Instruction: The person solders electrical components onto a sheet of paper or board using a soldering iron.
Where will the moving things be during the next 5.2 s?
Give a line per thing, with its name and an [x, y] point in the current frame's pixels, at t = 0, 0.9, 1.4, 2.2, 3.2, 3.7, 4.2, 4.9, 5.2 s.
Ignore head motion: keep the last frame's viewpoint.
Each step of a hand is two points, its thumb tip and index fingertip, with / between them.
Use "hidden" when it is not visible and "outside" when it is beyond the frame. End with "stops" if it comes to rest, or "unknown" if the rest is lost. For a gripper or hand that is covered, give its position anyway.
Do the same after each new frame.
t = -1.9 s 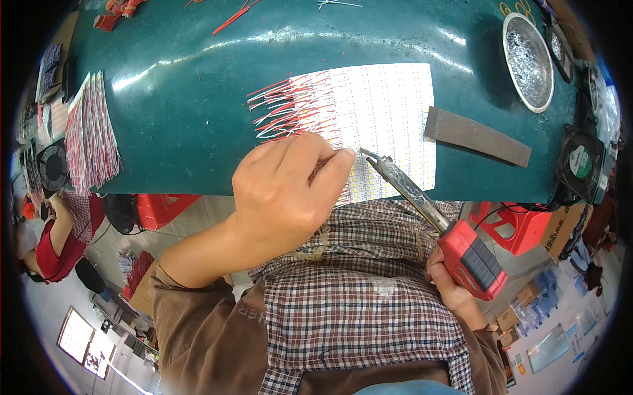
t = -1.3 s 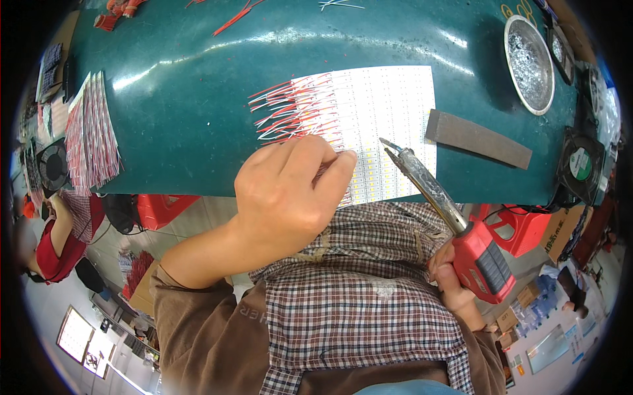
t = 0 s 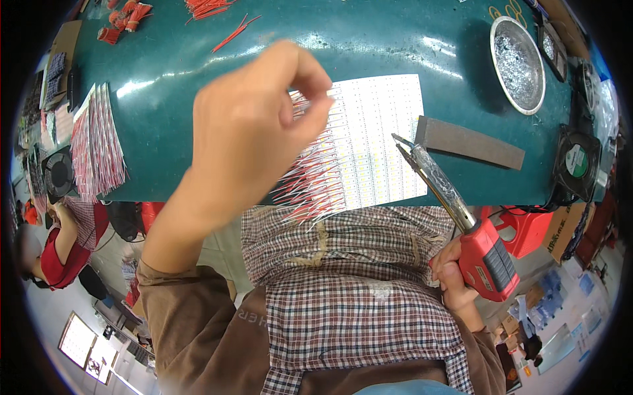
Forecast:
red soldering gun: [473, 231] [448, 239] [447, 239] [459, 243] [443, 243] [454, 246] [446, 246] [462, 244] [459, 245]
few short white wires: [330, 94] [340, 168] hidden hidden hidden hidden hidden hidden hidden
left hand: [319, 100]/[313, 92] [313, 177]/[330, 165] unknown
right hand: [438, 266]/[446, 256] [419, 275]/[424, 267] [418, 276]/[424, 267] [425, 276]/[427, 267] [418, 279]/[423, 270] [424, 281]/[427, 269] [420, 283]/[424, 272] [426, 279]/[429, 275] [426, 282]/[429, 275]

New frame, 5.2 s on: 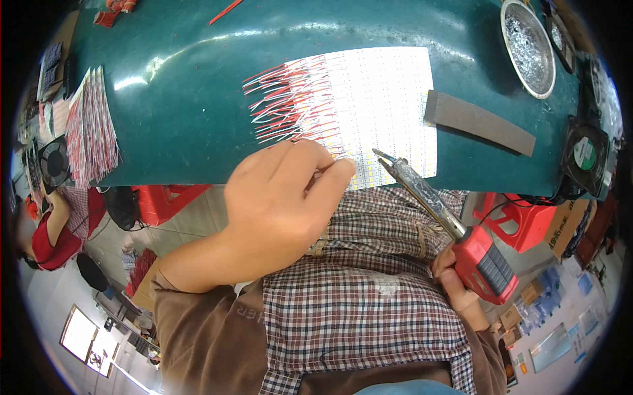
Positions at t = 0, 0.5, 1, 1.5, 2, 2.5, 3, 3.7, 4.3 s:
red soldering gun: [467, 236] [456, 236] [458, 235] [478, 228] [481, 228] [483, 227] [471, 242] [451, 237] [461, 234]
left hand: [325, 186]/[339, 168] [337, 169]/[350, 158] [336, 168]/[348, 158] [339, 163]/[345, 151] outside [319, 1]/outside [318, 180]/[344, 166] [327, 176]/[355, 160] [329, 177]/[358, 159]
right hand: [432, 273]/[435, 266] [426, 276]/[430, 264] [426, 274]/[430, 264] [444, 264]/[446, 259] [450, 264]/[451, 263] [451, 264]/[454, 259] [437, 273]/[442, 272] [425, 275]/[429, 266] [428, 271]/[430, 262]

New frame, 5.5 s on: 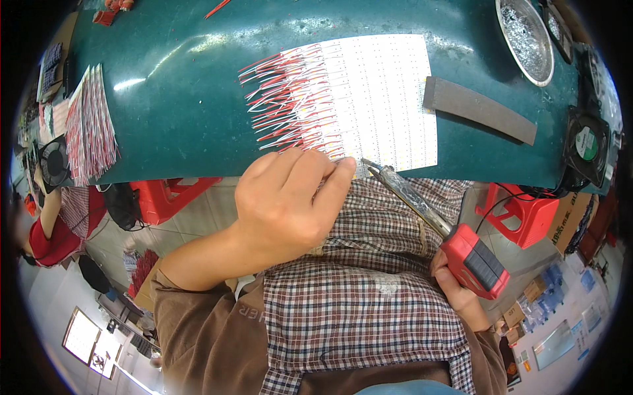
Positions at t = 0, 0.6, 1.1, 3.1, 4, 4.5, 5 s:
red soldering gun: [451, 236] [559, 230] [566, 186] [467, 233] [452, 235] stops
left hand: [328, 174]/[348, 162] [329, 178]/[348, 161] [298, 185]/[316, 158] [340, 186]/[342, 175] [342, 168]/[335, 160] [342, 167]/[343, 161] [343, 168]/[342, 161]
right hand: [426, 275]/[431, 266] [510, 245]/[513, 225] [521, 217]/[529, 192] [434, 268]/[436, 264] [426, 273]/[429, 262] stops

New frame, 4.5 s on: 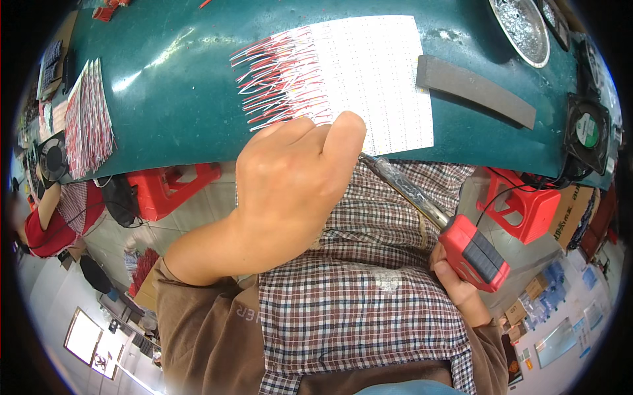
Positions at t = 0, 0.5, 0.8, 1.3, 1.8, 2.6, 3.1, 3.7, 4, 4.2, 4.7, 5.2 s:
red soldering gun: [450, 227] [453, 230] [449, 228] [465, 226] [477, 222] [479, 222] [454, 235] [447, 232] [454, 236] [462, 233] [489, 214] [498, 189]
small bunch of red wires: [206, 3] [206, 3] [206, 3] [206, 3] [206, 3] [206, 3] [206, 3] [206, 3] [206, 3] [206, 3] outside outside
left hand: [340, 157]/[341, 149] [341, 158]/[340, 149] [343, 157]/[341, 150] [346, 159]/[343, 154] [337, 105]/[314, 95] [309, 7]/[294, 1] [331, 171]/[343, 166] stops
right hand: [425, 268]/[430, 258] [427, 268]/[431, 256] [426, 269]/[430, 256] [434, 264]/[436, 256] [446, 262]/[445, 248] [448, 260]/[453, 252] [428, 270]/[433, 260] [424, 273]/[429, 263] [428, 275]/[432, 262] [431, 271]/[433, 257] [461, 255]/[457, 233] [466, 237]/[465, 213]

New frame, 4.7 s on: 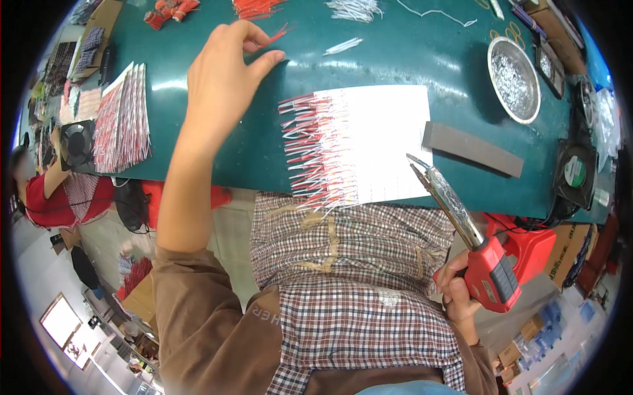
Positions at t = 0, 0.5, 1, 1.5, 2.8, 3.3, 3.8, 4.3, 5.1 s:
red soldering gun: [479, 248] [486, 225] [486, 212] [469, 232] [466, 226] [483, 226] [471, 234] [468, 230] [484, 229]
small bunch of red wires: [278, 36] [283, 36] [331, 64] [362, 106] [360, 104] [342, 86] [374, 108] [370, 109] [351, 101]
left hand: [277, 56]/[265, 48] [279, 48]/[264, 53] [309, 79]/[312, 69] [335, 128]/[350, 114] [332, 133]/[346, 116] [312, 130]/[329, 101] [342, 136]/[365, 117] [340, 133]/[361, 117] [322, 135]/[338, 110]
right hand: [453, 282]/[450, 265] [457, 265]/[458, 247] [459, 252]/[457, 236] [431, 270]/[433, 259] [429, 269]/[433, 261] [444, 266]/[449, 261] [435, 275]/[438, 271] [435, 269]/[438, 266] [448, 269]/[449, 267]

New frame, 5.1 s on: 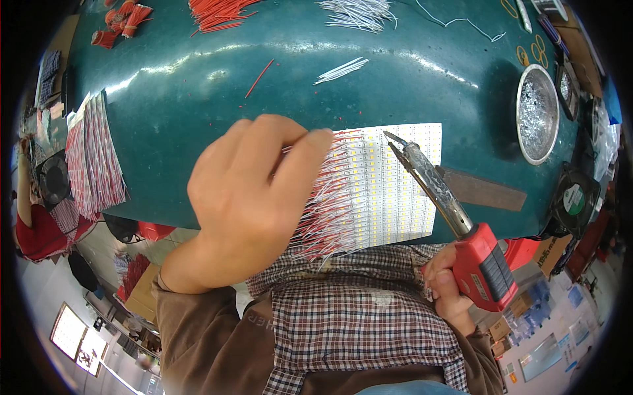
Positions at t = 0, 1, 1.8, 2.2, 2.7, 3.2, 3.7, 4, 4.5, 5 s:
red soldering gun: [469, 235] [453, 239] [465, 243] [453, 244] [457, 243] [457, 247] [450, 246] [448, 244] [460, 242] [464, 241]
small bunch of red wires: [334, 133] [362, 143] [364, 149] [364, 150] [364, 148] [360, 156] [361, 154] [360, 153] hidden hidden
single red wire: [259, 78] [259, 78] [259, 78] [259, 78] [259, 78] [259, 78] [259, 78] [259, 78] [259, 78] [278, 72]
left hand: [305, 156]/[321, 132] [332, 162]/[355, 143] [330, 169]/[353, 148] [331, 169]/[355, 149] [334, 167]/[355, 149] [330, 170]/[350, 158] [332, 175]/[346, 158] [334, 174]/[348, 157] [335, 166]/[343, 158] [276, 85]/[259, 82]
right hand: [433, 274]/[434, 268] [415, 279]/[420, 270] [427, 280]/[432, 266] [415, 284]/[418, 269] [420, 280]/[427, 273] [419, 285]/[422, 267] [415, 283]/[418, 275] [415, 281]/[418, 275] [423, 281]/[434, 271] [426, 279]/[435, 269]

